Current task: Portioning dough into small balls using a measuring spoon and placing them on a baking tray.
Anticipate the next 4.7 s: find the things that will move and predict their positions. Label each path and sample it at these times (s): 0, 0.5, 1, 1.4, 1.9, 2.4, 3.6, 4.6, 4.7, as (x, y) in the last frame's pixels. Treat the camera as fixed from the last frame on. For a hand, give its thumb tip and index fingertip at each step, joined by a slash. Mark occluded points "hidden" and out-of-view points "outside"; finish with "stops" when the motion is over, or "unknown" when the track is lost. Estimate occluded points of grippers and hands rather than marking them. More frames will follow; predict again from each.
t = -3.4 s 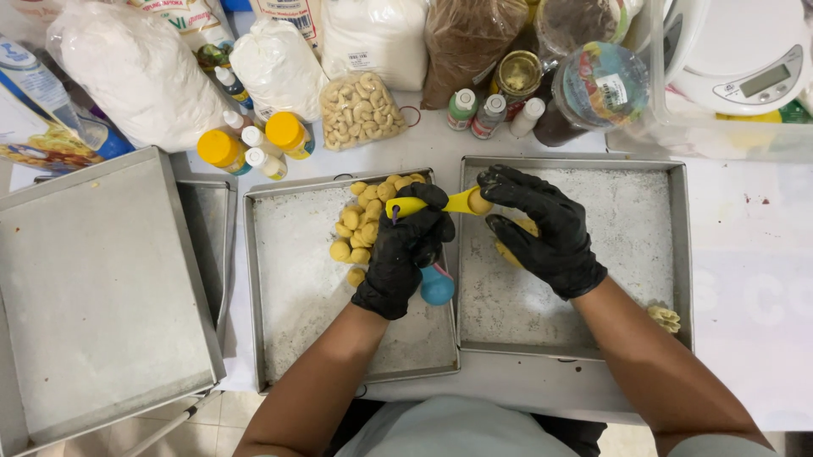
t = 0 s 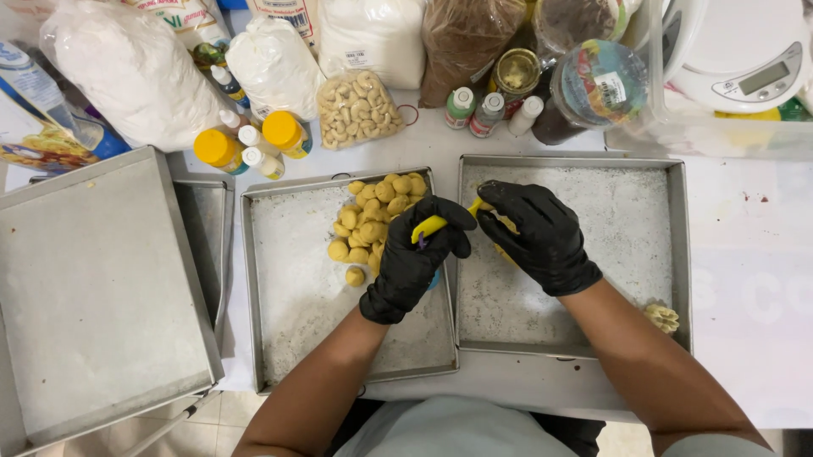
measuring spoon set (yellow, blue, pink): hidden (356, 188) (389, 197) (408, 208) (413, 208) (416, 211) (426, 213) (447, 215) (440, 211)
small piece of yellow dough: (494, 215) (479, 232) hidden hidden hidden hidden (499, 224) (485, 208) (477, 204)
right hand: (478, 207)/(486, 188) (460, 227)/(460, 213) (488, 221)/(485, 195) (488, 205)/(474, 182) (483, 241)/(480, 209) (484, 225)/(490, 212) (492, 226)/(496, 202) (487, 209)/(492, 186) (482, 205)/(486, 192)

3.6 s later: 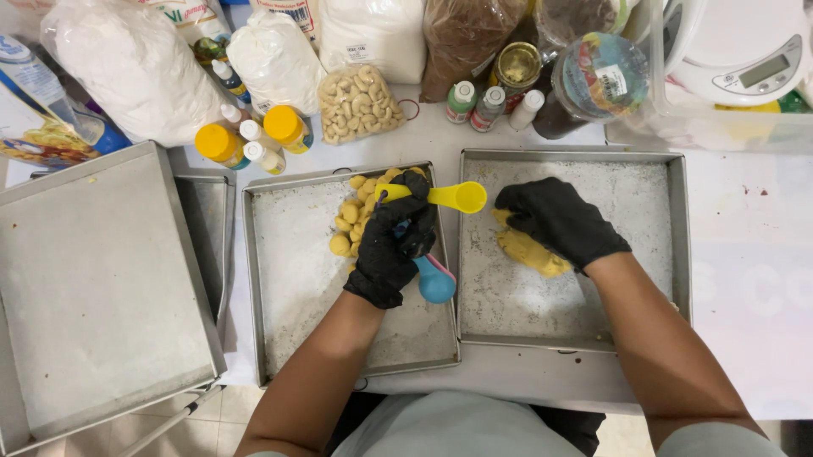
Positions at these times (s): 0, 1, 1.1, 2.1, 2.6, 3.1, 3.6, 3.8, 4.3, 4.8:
measuring spoon set (yellow, blue, pink): (431, 204) (451, 207) (444, 204) (445, 206) (450, 209) (449, 208) (445, 202) (447, 202) (448, 207) (451, 208)
small piece of yellow dough: (502, 217) (489, 199) (482, 194) (491, 200) (499, 195) (500, 200) (487, 196) (488, 196) stops
left hand: (422, 191)/(437, 194) (440, 211)/(446, 200) (436, 204)/(443, 193) (426, 204)/(438, 193) (425, 206)/(440, 196) (422, 201)/(441, 191) (412, 198)/(434, 187) (407, 202)/(430, 190) stops
right hand: (495, 219)/(499, 195) (492, 200)/(497, 177) (486, 195)/(491, 182) (480, 204)/(482, 183) (484, 203)/(478, 182) (489, 197)/(480, 177) (490, 199)/(493, 178) (511, 171)/(514, 155) (489, 190)/(486, 177) (485, 203)/(482, 169)

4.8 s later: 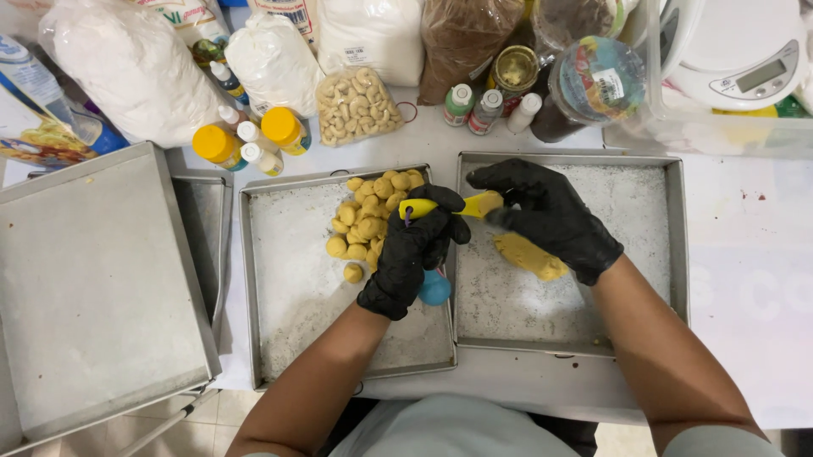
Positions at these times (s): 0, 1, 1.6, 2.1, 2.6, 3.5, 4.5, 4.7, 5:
small piece of yellow dough: (490, 203) (484, 204) (479, 190) (481, 191) (483, 201) (491, 201) (488, 203) (493, 215) (494, 209)
left hand: (401, 205)/(429, 193) (389, 202)/(421, 189) (390, 203)/(425, 189) (417, 201)/(446, 188) (431, 218)/(438, 190) (440, 208)/(439, 192) (395, 209)/(396, 199) stops
right hand: (481, 208)/(478, 174) (473, 219)/(475, 194) (483, 208)/(490, 199) (510, 186)/(510, 183) (483, 207)/(483, 189) (501, 204)/(496, 188) (505, 184)/(491, 178) (494, 200)/(486, 190) (498, 197)/(487, 186)

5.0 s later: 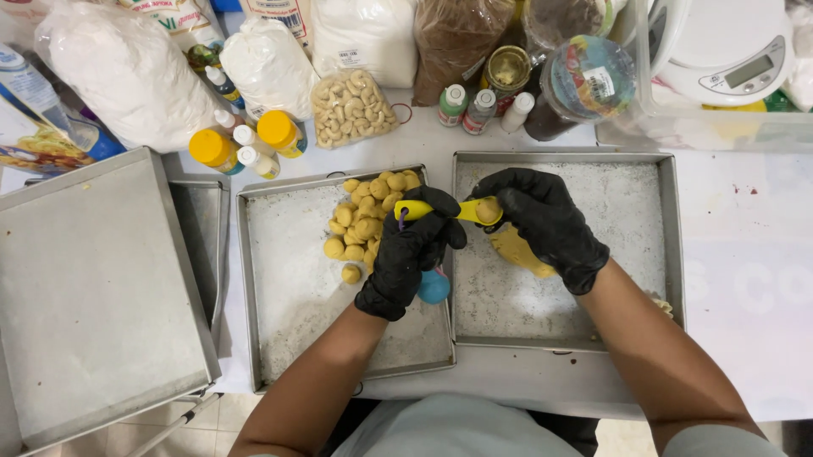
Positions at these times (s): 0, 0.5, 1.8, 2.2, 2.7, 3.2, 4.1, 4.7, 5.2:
measuring spoon set (yellow, blue, pink): (447, 215) (448, 214) (437, 208) (434, 204) (443, 212) (454, 222) (445, 212) (444, 213) hidden
small piece of yellow dough: (488, 209) (491, 209) (475, 203) (472, 193) (484, 203) (494, 217) (486, 208) stops
left hand: (391, 217)/(393, 207) (391, 220)/(393, 211) (390, 219)/(394, 211) (388, 219)/(392, 212) (387, 221)/(392, 214) (387, 220)/(392, 214) (390, 218)/(396, 212) (437, 215)/(446, 209) unknown
right hand: (491, 197)/(480, 187) (484, 202)/(476, 184) (512, 177)/(499, 178) (502, 175)/(505, 167) (498, 193)/(491, 171) (486, 199)/(479, 193) (508, 179)/(491, 182) (507, 184)/(499, 163) (506, 186)/(482, 186)

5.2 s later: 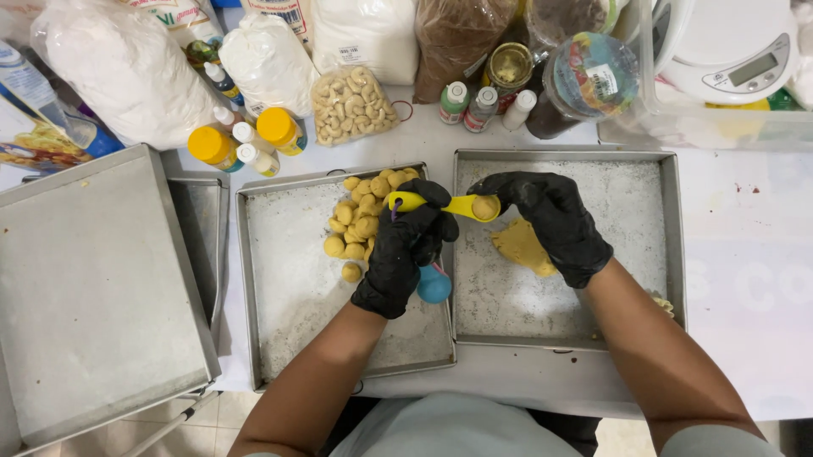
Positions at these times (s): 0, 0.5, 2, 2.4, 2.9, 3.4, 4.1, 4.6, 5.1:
small piece of yellow dough: (484, 207) (480, 198) (493, 205) (494, 205) (496, 200) (494, 208) (479, 201) (505, 197) (481, 197)
right hand: (509, 184)/(485, 184) (490, 199)/(475, 181) (518, 182)/(471, 191) (487, 195)/(471, 187) (483, 209)/(477, 193) (501, 181)/(473, 180) (477, 207)/(479, 190) (491, 203)/(492, 185) (475, 205)/(488, 182)

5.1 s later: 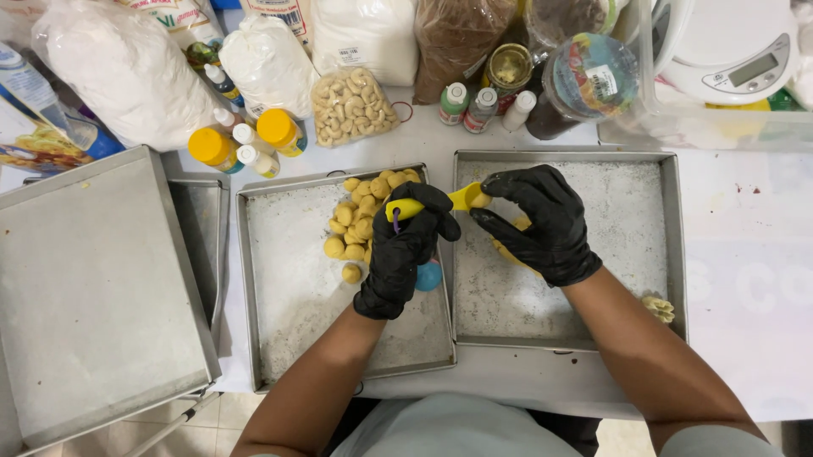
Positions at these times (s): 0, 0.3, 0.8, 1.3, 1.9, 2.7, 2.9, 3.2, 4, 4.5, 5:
small piece of yellow dough: (480, 198) (477, 201) (485, 200) (491, 203) (489, 206) (491, 206) (489, 211) (494, 202) (494, 205) stops
right hand: (474, 206)/(487, 183) (473, 205)/(482, 184) (479, 207)/(484, 175) (476, 213)/(480, 189) (488, 205)/(473, 190) (498, 182)/(475, 184) (489, 192)/(477, 187) (486, 203)/(480, 191) (480, 212)/(476, 190) (492, 196)/(479, 186) (498, 185)/(477, 182)

